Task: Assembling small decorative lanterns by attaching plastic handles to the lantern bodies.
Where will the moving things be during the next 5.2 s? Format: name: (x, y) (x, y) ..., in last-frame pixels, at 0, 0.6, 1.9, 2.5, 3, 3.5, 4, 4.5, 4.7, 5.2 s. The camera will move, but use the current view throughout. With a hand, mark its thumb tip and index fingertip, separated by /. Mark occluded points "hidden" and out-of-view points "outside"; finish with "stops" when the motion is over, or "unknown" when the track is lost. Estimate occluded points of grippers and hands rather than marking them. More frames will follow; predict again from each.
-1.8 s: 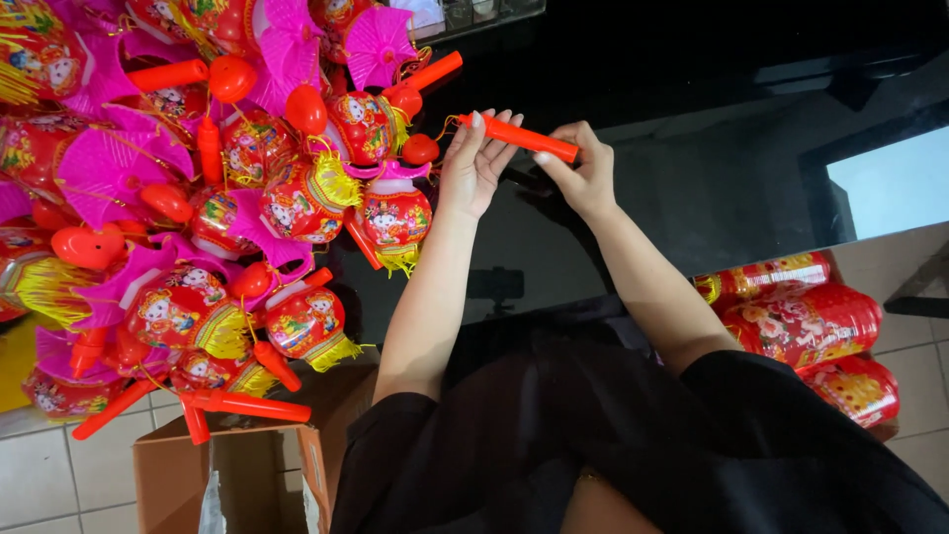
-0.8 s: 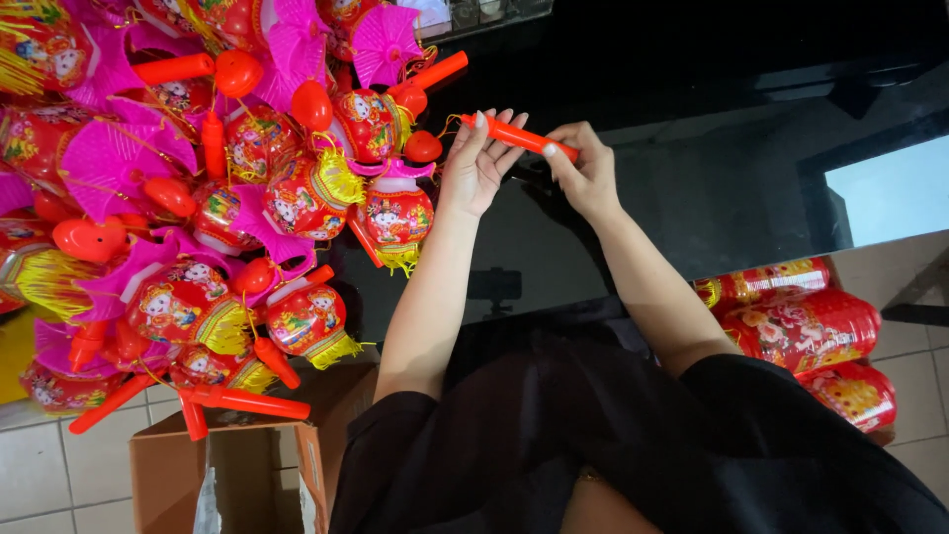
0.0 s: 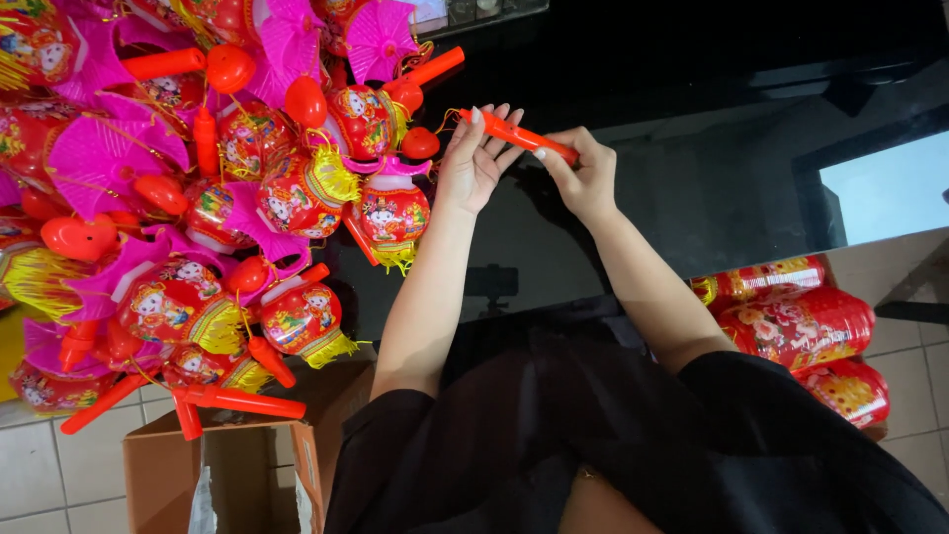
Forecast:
red plastic handle tube: (529, 141) (520, 171) (527, 116) (531, 93) (531, 93) (531, 93) (522, 97) (503, 127) (530, 103) (503, 143)
red handle cap on gold string: (467, 114) (469, 120) (475, 124) (488, 129) (466, 118) (480, 118) (465, 111) (452, 110) stops
blue and white battery: hidden (486, 137) (491, 140) (523, 144) (577, 86) stops
blue and white battery: hidden hidden (473, 159) (516, 141) (560, 123) (562, 119) (563, 115) stops
left hand: (477, 113)/(489, 106) (470, 113)/(484, 109) (463, 111)/(487, 114) (476, 119)/(486, 104) (477, 118)/(480, 103) (493, 117)/(493, 103) (478, 112)/(471, 109) (444, 113)/(456, 102) stops
right hand: (540, 146)/(544, 137) (513, 191)/(518, 177) (506, 86)/(526, 69) (532, 128)/(513, 113) (555, 91)/(562, 70) (551, 83)/(530, 72) (507, 107)/(524, 98) (497, 142)/(491, 114) (517, 115)/(524, 92) (490, 154)/(487, 148)

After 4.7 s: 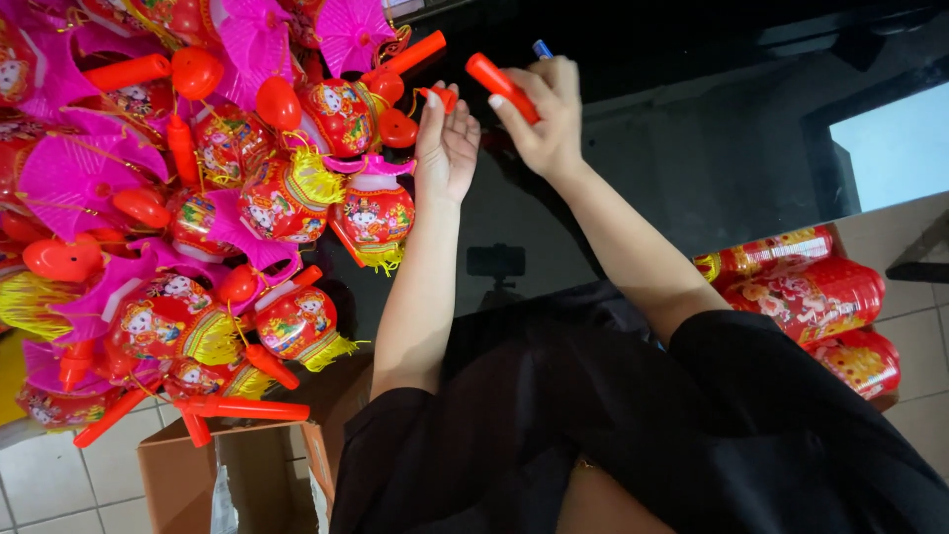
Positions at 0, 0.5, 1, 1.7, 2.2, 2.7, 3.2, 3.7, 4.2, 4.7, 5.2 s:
red plastic handle tube: (503, 89) (481, 132) (477, 132) (480, 129) (481, 121) (471, 116) (477, 125) (473, 114) (484, 113) (480, 122) (492, 134)
left hand: (431, 98)/(438, 86) (426, 102)/(434, 86) (428, 101)/(439, 86) (429, 103)/(437, 79) (428, 101)/(435, 76) (430, 102)/(435, 76) (437, 105)/(441, 78) (440, 105)/(442, 78) (449, 104)/(449, 79) stops
right hand: (498, 97)/(504, 72) (472, 142)/(468, 136) (477, 141)/(467, 142) (480, 142)/(485, 125) (476, 132)/(489, 123) (482, 120)/(491, 140) (481, 121)/(479, 144) (484, 119)/(478, 118) (480, 126)/(482, 113) (468, 142)/(478, 110) (493, 114)/(485, 147)

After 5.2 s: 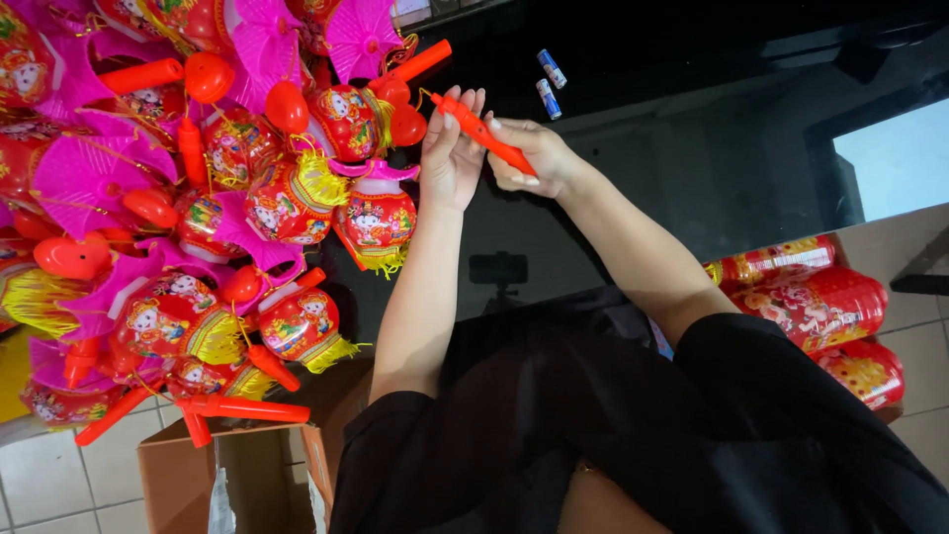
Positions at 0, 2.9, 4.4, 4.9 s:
red plastic handle tube: (491, 141) (331, 398) stops
small red lantern with pink top and yellow tassel: (377, 218) (262, 241) (301, 376) (301, 376)
left hand: (451, 118)/(456, 91) (321, 257)/(301, 236) (343, 317)/(311, 304) (335, 187)/(220, 211)
right hand: (492, 122)/(483, 153) (286, 239)/(289, 231) unknown

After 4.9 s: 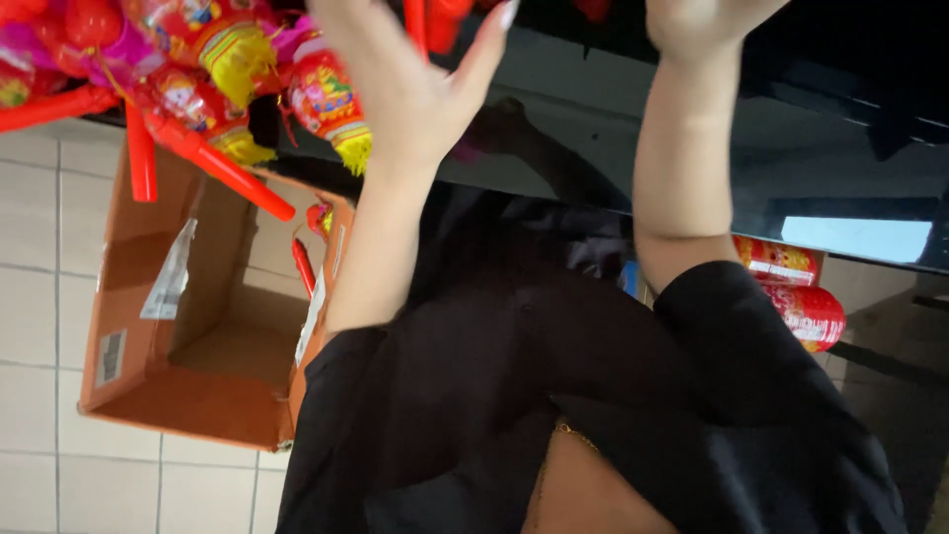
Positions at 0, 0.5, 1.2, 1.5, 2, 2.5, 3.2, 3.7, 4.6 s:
red lantern with pink pagoda roof and handle: hidden outside outside outside outside (569, 13) (573, 67) (601, 19) outside
left hand: (501, 6)/outside outside (549, 14)/outside (554, 18)/outside (548, 22)/outside (536, 36)/outside (547, 69)/(548, 50) (562, 29)/outside outside

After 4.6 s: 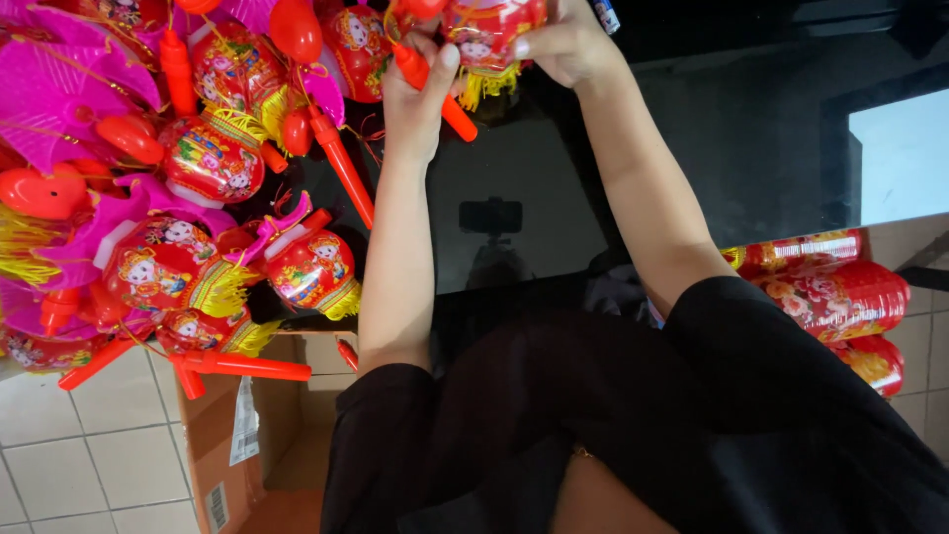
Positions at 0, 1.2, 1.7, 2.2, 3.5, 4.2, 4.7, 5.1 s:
red lantern with pink pagoda roof and handle: (489, 27) (483, 47) (467, 33) (451, 49) (476, 76) (472, 68) (435, 68) (478, 77)
left hand: (449, 56)/(435, 71) (479, 103)/(454, 121) (470, 86)/(453, 110) (440, 86)/(434, 91) (447, 105)/(461, 95) (444, 96)/(460, 86) (433, 105)/(453, 96) (458, 115)/(456, 69)
right hand: (511, 50)/outside (516, 90)/(470, 14) (467, 117)/(471, 104) (465, 126)/(484, 152) (569, 160)/(509, 135) (534, 150)/(493, 171) (559, 170)/(519, 188) (578, 151)/(521, 141)

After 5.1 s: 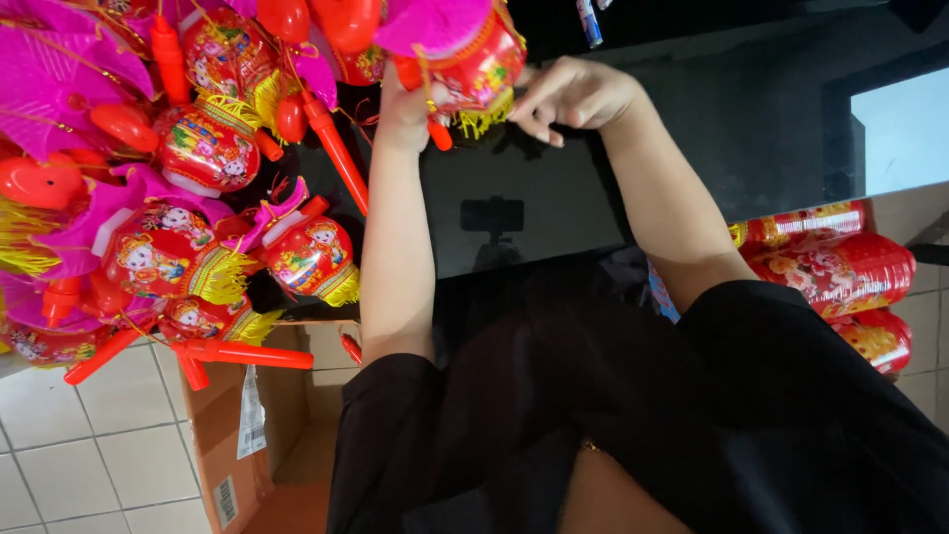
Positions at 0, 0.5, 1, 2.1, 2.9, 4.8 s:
red lantern with pink pagoda roof and handle: (467, 52) (474, 55) (439, 44) (483, 58) (458, 24) (514, 216)
left hand: (448, 92)/(445, 46) (456, 97)/(459, 50) (439, 92)/(451, 54) (473, 99)/(454, 101) (479, 67)/(454, 66) (411, 164)/(417, 44)
right hand: (570, 124)/(513, 117) (540, 135)/(481, 140) (521, 140)/(490, 156) (547, 129)/(494, 133) (565, 77)/(524, 90) (619, 96)/(629, 118)

